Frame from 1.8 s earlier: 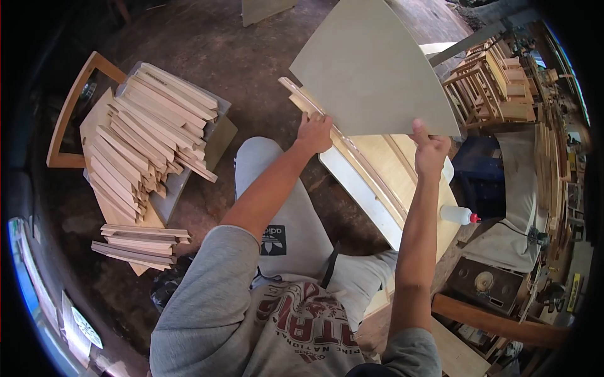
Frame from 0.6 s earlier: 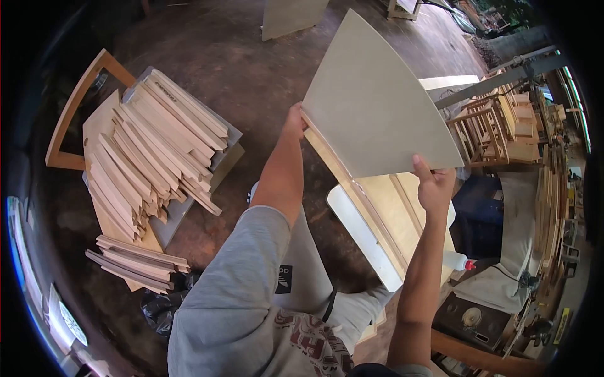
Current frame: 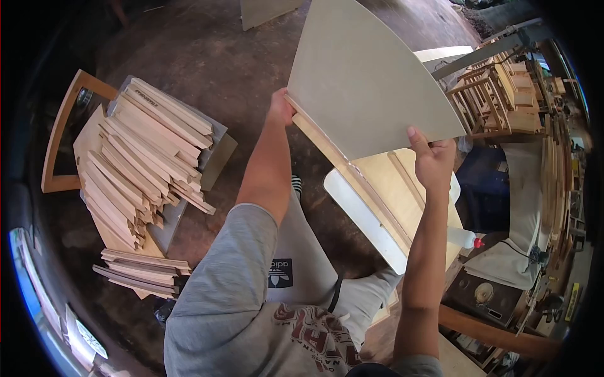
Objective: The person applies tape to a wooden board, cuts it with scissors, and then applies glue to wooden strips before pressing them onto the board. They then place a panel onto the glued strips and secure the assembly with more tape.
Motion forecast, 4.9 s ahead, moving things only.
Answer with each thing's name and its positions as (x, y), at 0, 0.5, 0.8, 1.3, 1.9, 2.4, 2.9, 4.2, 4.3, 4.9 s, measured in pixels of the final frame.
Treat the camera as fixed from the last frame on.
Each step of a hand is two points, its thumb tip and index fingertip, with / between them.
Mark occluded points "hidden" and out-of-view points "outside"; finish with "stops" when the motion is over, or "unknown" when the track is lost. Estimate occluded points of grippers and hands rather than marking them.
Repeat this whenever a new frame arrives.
grey panel: (363, 85) (363, 90) (377, 100) (413, 91) (415, 92) (413, 92) (381, 101) (424, 213) (423, 213) (420, 218)
short wooden strip: (315, 126) (316, 128) (359, 143) hidden hidden hidden (361, 157) (381, 161) (388, 167) (391, 174)
long wooden strip: (382, 205) (382, 205) (382, 205) (382, 205) (382, 205) (382, 205) (375, 199) (393, 224) stops
crumpled white rag: hidden hidden hidden (386, 99) (385, 110) (388, 110) hidden hidden (393, 120) (393, 120)
left hand: (287, 88)/(302, 88) (284, 87)/(295, 88) (288, 104)/(291, 113) (398, 117)/(399, 104) (393, 124)/(391, 121) (394, 133)/(394, 120) (372, 207)/(373, 198) (388, 156)/(380, 133) (394, 168)/(386, 143) (404, 166)/(393, 151)
right hand: (410, 127)/(407, 127) (408, 128)/(406, 126) (403, 131)/(407, 137) (415, 139)/(413, 123) (414, 136)/(412, 126) (416, 134)/(413, 117) (410, 130)/(409, 122) (432, 255)/(436, 251) stops

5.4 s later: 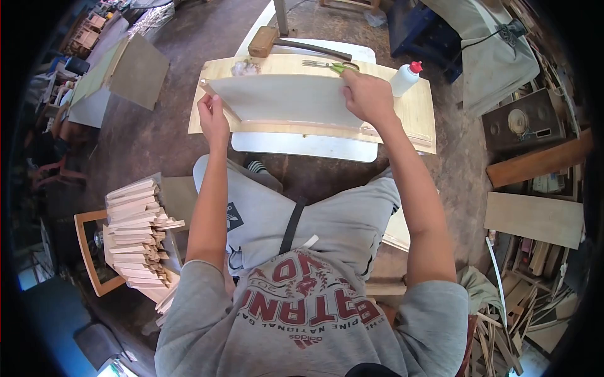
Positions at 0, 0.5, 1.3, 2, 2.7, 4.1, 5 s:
grey panel: (285, 100) (285, 102) (268, 98) (261, 94) (273, 95) (269, 102) (217, 107)
short wooden strip: (221, 103) (221, 102) (200, 102) (191, 98) (211, 101) (207, 103) (161, 122)
long wooden strip: (300, 124) (300, 124) (282, 119) (277, 118) (284, 120) (281, 124) (234, 126)
roll of clear tape: hidden hidden hidden (444, 146) (438, 145) (450, 151) (428, 125)
left hand: (215, 95)/(212, 94) (216, 99)/(212, 95) (194, 97)/(195, 86) (207, 77)/(184, 89) (202, 72)/(196, 80) (196, 79)/(193, 85) (146, 101)/(146, 106)
right hand: (344, 92)/(344, 78) (340, 95)/(348, 90) (314, 90)/(321, 81) (298, 85)/(304, 77) (442, 148)/(434, 150) (457, 156)/(453, 154) (431, 128)/(432, 128)

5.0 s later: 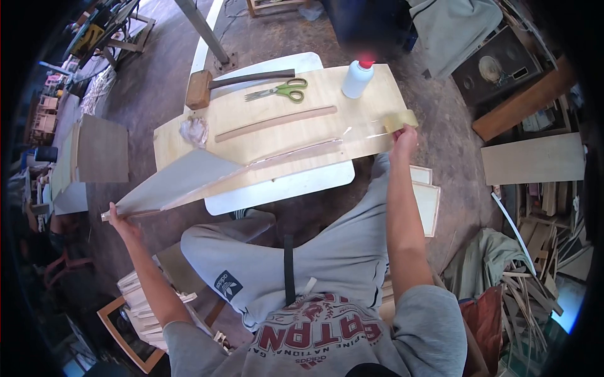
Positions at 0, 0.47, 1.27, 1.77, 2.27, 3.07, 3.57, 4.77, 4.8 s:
grey panel: (179, 179) (180, 177) (178, 181) (180, 185) (176, 180) (176, 171) (228, 138) (300, 131) (302, 132)
short wooden strip: (134, 215) (134, 211) (137, 207) (135, 208) (136, 210) (146, 156) (174, 85) (296, 88) (298, 88)
long wooden strip: (204, 188) (206, 188) (208, 187) (209, 189) (204, 190) (187, 210) (194, 187) (236, 167) (237, 168)
roll of clear tape: (400, 121) (404, 125) (424, 133) (419, 138) stops
left hand: (111, 204)/(114, 204) (111, 200)/(113, 200) (108, 197)/(116, 194) (110, 200)/(114, 197) (118, 194)/(114, 199) (108, 165)/(89, 151) (141, 125)/(138, 114) (238, 93)/(232, 72) (239, 93)/(232, 72)
right hand: (404, 122)/(405, 121) (406, 120)/(407, 120) (435, 128)/(430, 128) (426, 134)/(415, 131) (181, 164)/(169, 153) (266, 141)/(257, 130) (330, 139)/(330, 133) (353, 142)/(354, 135) (353, 142)/(353, 134)

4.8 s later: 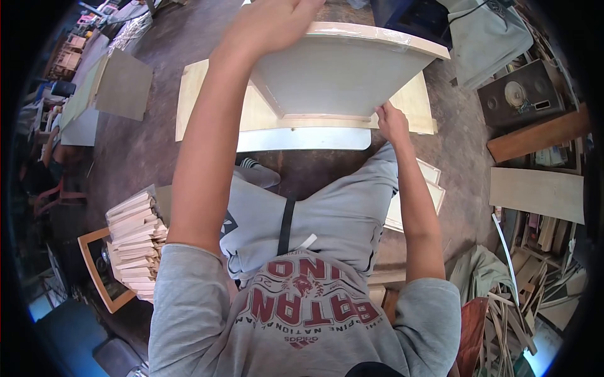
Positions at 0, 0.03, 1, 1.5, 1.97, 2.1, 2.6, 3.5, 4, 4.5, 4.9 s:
grey panel: (335, 77) (336, 78) (345, 79) (312, 84) (314, 83) (322, 79) (314, 77) (354, 79) (360, 75) (361, 73) (356, 70)
short wooden strip: (344, 31) (346, 31) (357, 31) (349, 31) (361, 29) (365, 29) (365, 29) (362, 27) (361, 27) (357, 32) (349, 36)
long wooden strip: (267, 95) (268, 96) (274, 96) (265, 86) (269, 77) (280, 79) (272, 80) (293, 98) (303, 86) (305, 79) (304, 74)
short wooden strip: (327, 118) (327, 118) (327, 118) (328, 118) (323, 118) (325, 117) (326, 119) (338, 119) stops
left hand: (297, 20)/(294, 8) (297, 20)/(294, 8) (323, 10)/outside outside (246, 69)/(266, 62) (215, 74)/(237, 65) (250, 60)/(272, 50) (287, 15)/(276, 5) (285, 14)/(281, 8) (267, 18)/(272, 13) (257, 18)/(267, 15)
right hand: (377, 107)/(379, 102) (377, 107)/(379, 101) (460, 33)/(449, 15) (322, 47)/(311, 14) (334, 48)/(318, 13) (336, 47)/(319, 12) (337, 51)/(323, 10) (459, 115)/(467, 107) (397, 138)/(397, 136) (437, 123)/(435, 119) (437, 132)/(432, 133)

